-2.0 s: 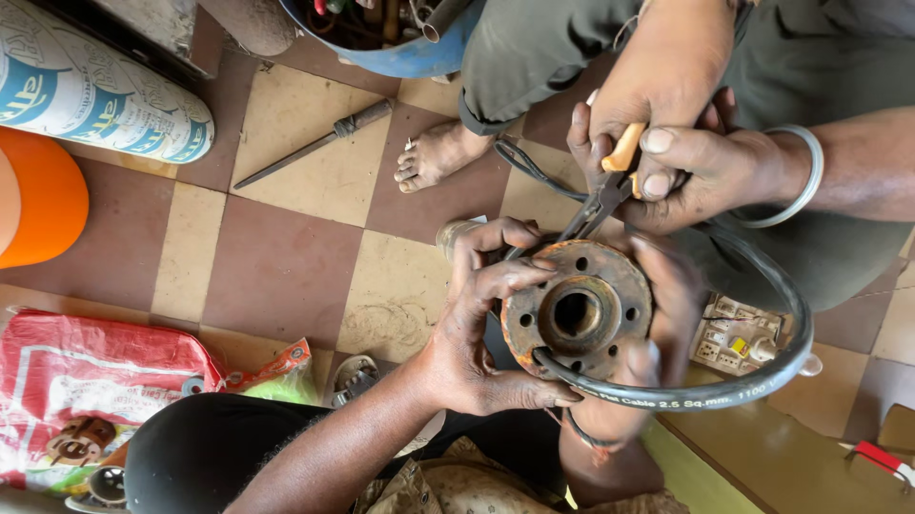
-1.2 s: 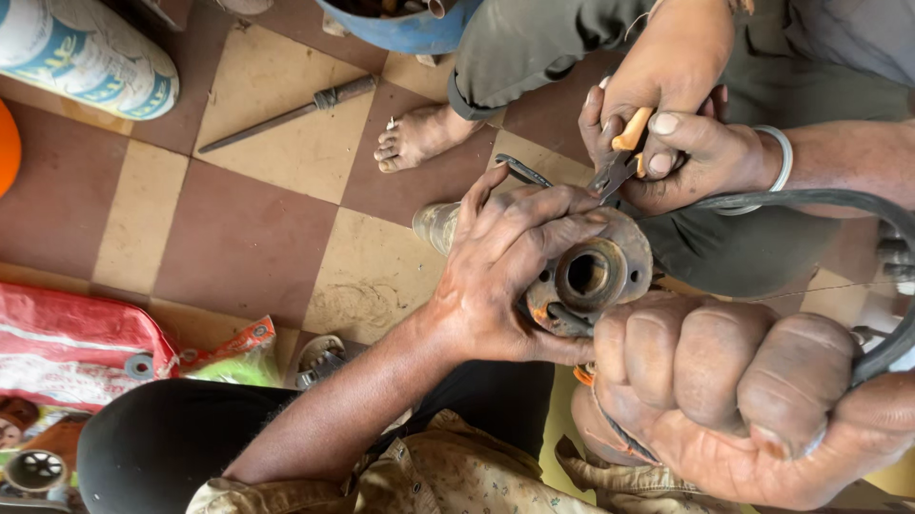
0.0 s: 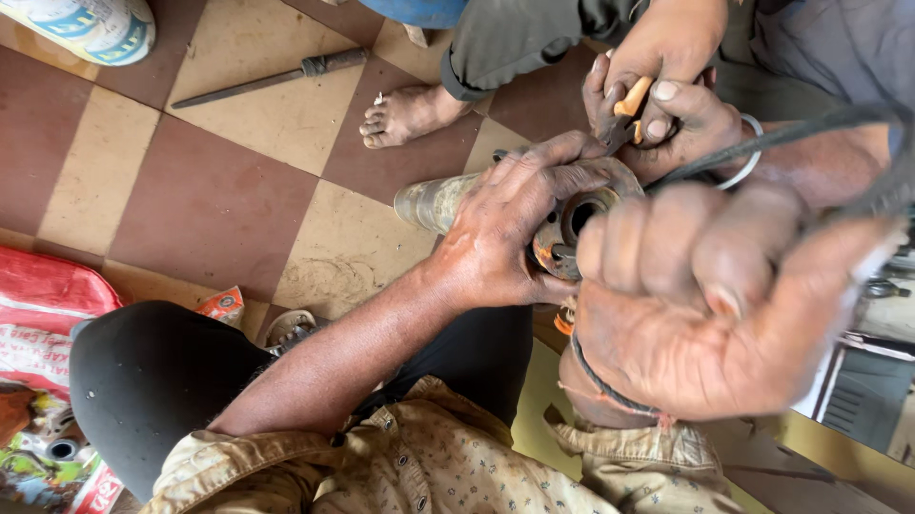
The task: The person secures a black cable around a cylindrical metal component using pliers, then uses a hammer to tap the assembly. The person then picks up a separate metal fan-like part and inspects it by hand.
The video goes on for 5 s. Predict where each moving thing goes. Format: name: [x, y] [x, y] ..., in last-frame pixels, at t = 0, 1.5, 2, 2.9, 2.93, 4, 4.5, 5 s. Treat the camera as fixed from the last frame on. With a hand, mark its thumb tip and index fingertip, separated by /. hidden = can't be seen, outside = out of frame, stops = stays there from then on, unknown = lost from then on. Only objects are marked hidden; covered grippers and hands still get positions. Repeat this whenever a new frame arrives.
rusty cylindrical pump motor with end cap: [579, 221] [565, 232] [560, 242] [564, 227] [563, 226] [567, 229] [566, 226] [569, 217]
black flat cable: [894, 164] [777, 226] stops
left hand: [590, 297]/[596, 172] [535, 267]/[519, 153] [536, 269]/[516, 162] [542, 271]/[548, 192] [542, 271]/[548, 194] [544, 251]/[510, 146] [548, 242]/[528, 151] [553, 236]/[554, 167]
right hand: [876, 248]/[742, 280] [510, 283]/[650, 174] [503, 296]/[652, 196] [520, 305]/[634, 201] [519, 302]/[633, 201] [520, 280]/[633, 205] [512, 295]/[635, 196] [522, 291]/[630, 182]

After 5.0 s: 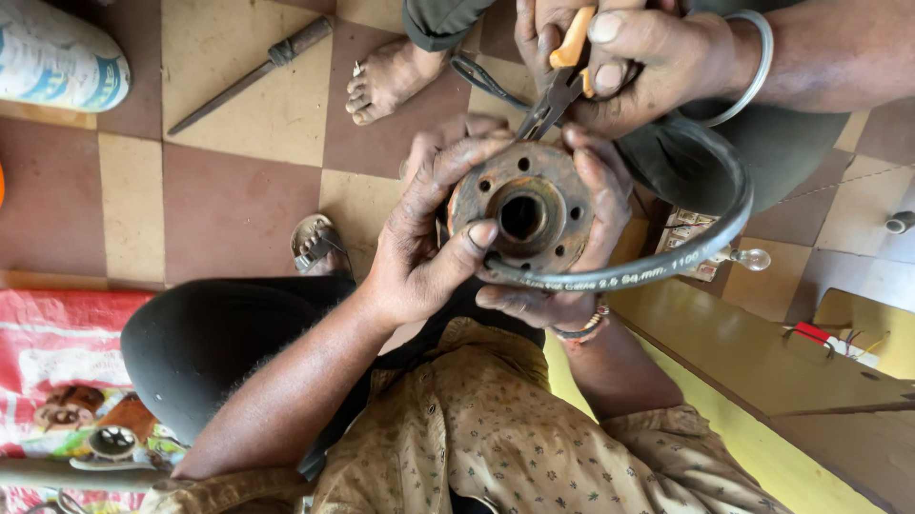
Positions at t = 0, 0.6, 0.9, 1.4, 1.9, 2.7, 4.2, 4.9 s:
rusty cylindrical pump motor with end cap: [520, 211] [524, 193] [521, 204] [524, 207] [523, 204] [512, 205] [496, 208] [498, 203]
black flat cable: [733, 217] [796, 181] [843, 217] [863, 263] [852, 271] [887, 228] [670, 148] [710, 215]
left hand: [500, 240]/[496, 153] [560, 276]/[509, 156] [566, 276]/[507, 146] [570, 280]/[500, 137] [563, 278]/[500, 132] [556, 279]/[485, 130] [444, 242]/[444, 152] [443, 222]/[451, 153]
right hand: [483, 299]/[590, 155] [810, 225]/[666, 292] [895, 249]/[709, 337] outside/[719, 375] outside/[731, 386] outside/[759, 342] [599, 185]/[596, 156] [801, 333]/[808, 278]

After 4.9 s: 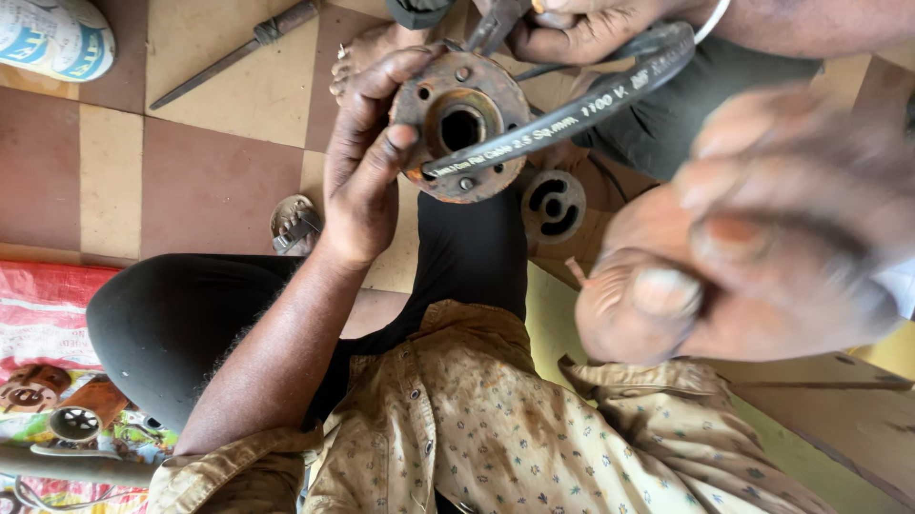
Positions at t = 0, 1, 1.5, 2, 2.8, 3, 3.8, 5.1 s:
rusty cylindrical pump motor with end cap: [459, 126] [464, 122] [468, 123] [459, 120] [470, 155] [464, 122] [486, 133] [461, 123]
black flat cable: [643, 74] [557, 224] [545, 213] [510, 174] [444, 149] [570, 82] stops
left hand: [402, 137]/[414, 75] [500, 219]/[424, 56] [507, 213]/[426, 54] [508, 213]/[441, 36] [499, 200]/[446, 39] [499, 218]/[439, 37] [403, 126]/[431, 80] [378, 107]/[400, 80]
right hand: [730, 185]/[738, 133] [614, 225]/[601, 191] [573, 192]/[582, 176] [535, 203]/[553, 158] [483, 130]/[502, 119] [526, 308]/[513, 334] [555, 83]/[542, 106] [544, 342]/[533, 321]

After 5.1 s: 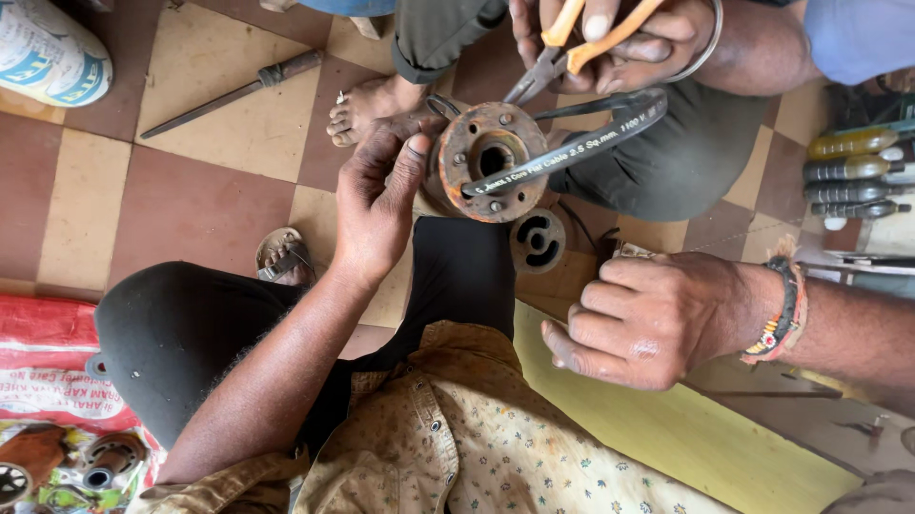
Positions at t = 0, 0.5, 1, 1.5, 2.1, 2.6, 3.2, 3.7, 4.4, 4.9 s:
black flat cable: [622, 126] [622, 126] [525, 164] [528, 161] [531, 176] [512, 184] [522, 137] [499, 225] [513, 127] [517, 137]
left hand: [424, 142]/[438, 123] [439, 152]/[445, 116] [528, 244]/[466, 92] [533, 217]/[476, 93] [536, 217]/[479, 104] [529, 217]/[476, 98] [531, 209]/[460, 97] [533, 211]/[460, 98] [534, 227]/[459, 99] [528, 216]/[462, 102]
right hand: [570, 341]/[563, 322] [574, 350]/[559, 334] [557, 213]/[546, 138] [569, 192]/[564, 137] [558, 242]/[560, 158] [549, 223]/[536, 157] [584, 136]/[567, 114] [533, 253]/[574, 227] [539, 117]/[562, 102] [536, 179]/[571, 128]

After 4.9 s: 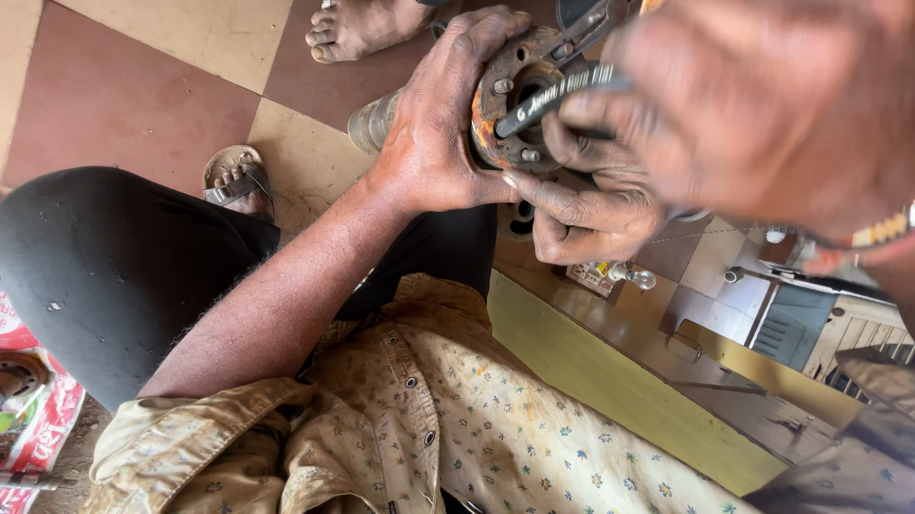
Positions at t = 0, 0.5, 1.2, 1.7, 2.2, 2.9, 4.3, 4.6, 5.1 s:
rusty cylindrical pump motor with end cap: [526, 100] [522, 99] [523, 95] [538, 98] [541, 106] [544, 104] [508, 166] [464, 184] [441, 138]
black flat cable: [579, 81] [545, 129] [594, 62] [687, 52] [538, 167] [542, 133] [736, 76] stops
left hand: [544, 177]/[508, 30] [536, 170]/[499, 36] [544, 176]/[506, 22] [546, 183]/[511, 23] [555, 180]/[522, 23] [574, 167]/[532, 15] [517, 43]/[530, 60] [506, 30]/[452, 81] [465, 60]/[429, 107]
right hand: [588, 136]/[637, 84] [575, 170]/[606, 112] [589, 106]/[611, 69] [573, 170]/[579, 126] [573, 200]/[569, 162] [557, 160]/[563, 100] [608, 139]/[618, 84] [616, 80]/[570, 101] [555, 59]/[512, 132]

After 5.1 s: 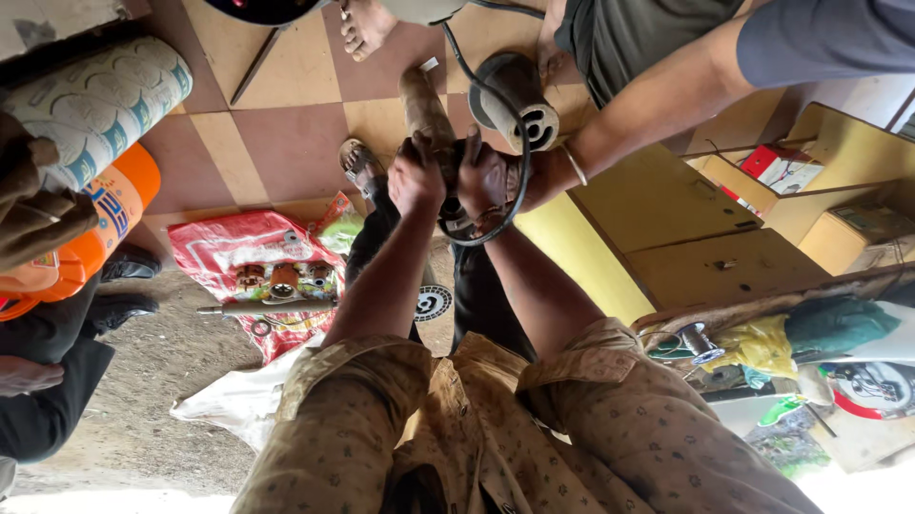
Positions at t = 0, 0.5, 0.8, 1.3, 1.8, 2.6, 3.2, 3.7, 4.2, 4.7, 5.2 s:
rusty cylindrical pump motor with end cap: [436, 143] [433, 159] [437, 169] [435, 162] [438, 161] [435, 173] [423, 169] stops
small round metal part: [415, 151] [369, 169] [394, 177] [397, 176] [401, 158] [376, 167] [378, 331] [413, 271] [424, 272] [441, 273] [472, 274]
dark-handled hammer: hidden hidden hidden hidden hidden hidden hidden hidden hidden [563, 354] [552, 209]
left hand: [419, 133]/[418, 142] [373, 156]/[397, 161] [354, 156]/[397, 141] [353, 158]/[394, 148] [423, 133]/[397, 158] [361, 150]/[377, 143] [365, 326]/[370, 314] [416, 266]/[421, 258] [421, 264]/[427, 260] [486, 263]/[448, 227] [487, 311]/[476, 300]
right hand: [464, 122]/[468, 145] [474, 120]/[477, 114] [478, 132]/[469, 141] [472, 126]/[470, 129] [467, 131]/[468, 129] [478, 165]/[472, 153] [496, 9]/outside unknown

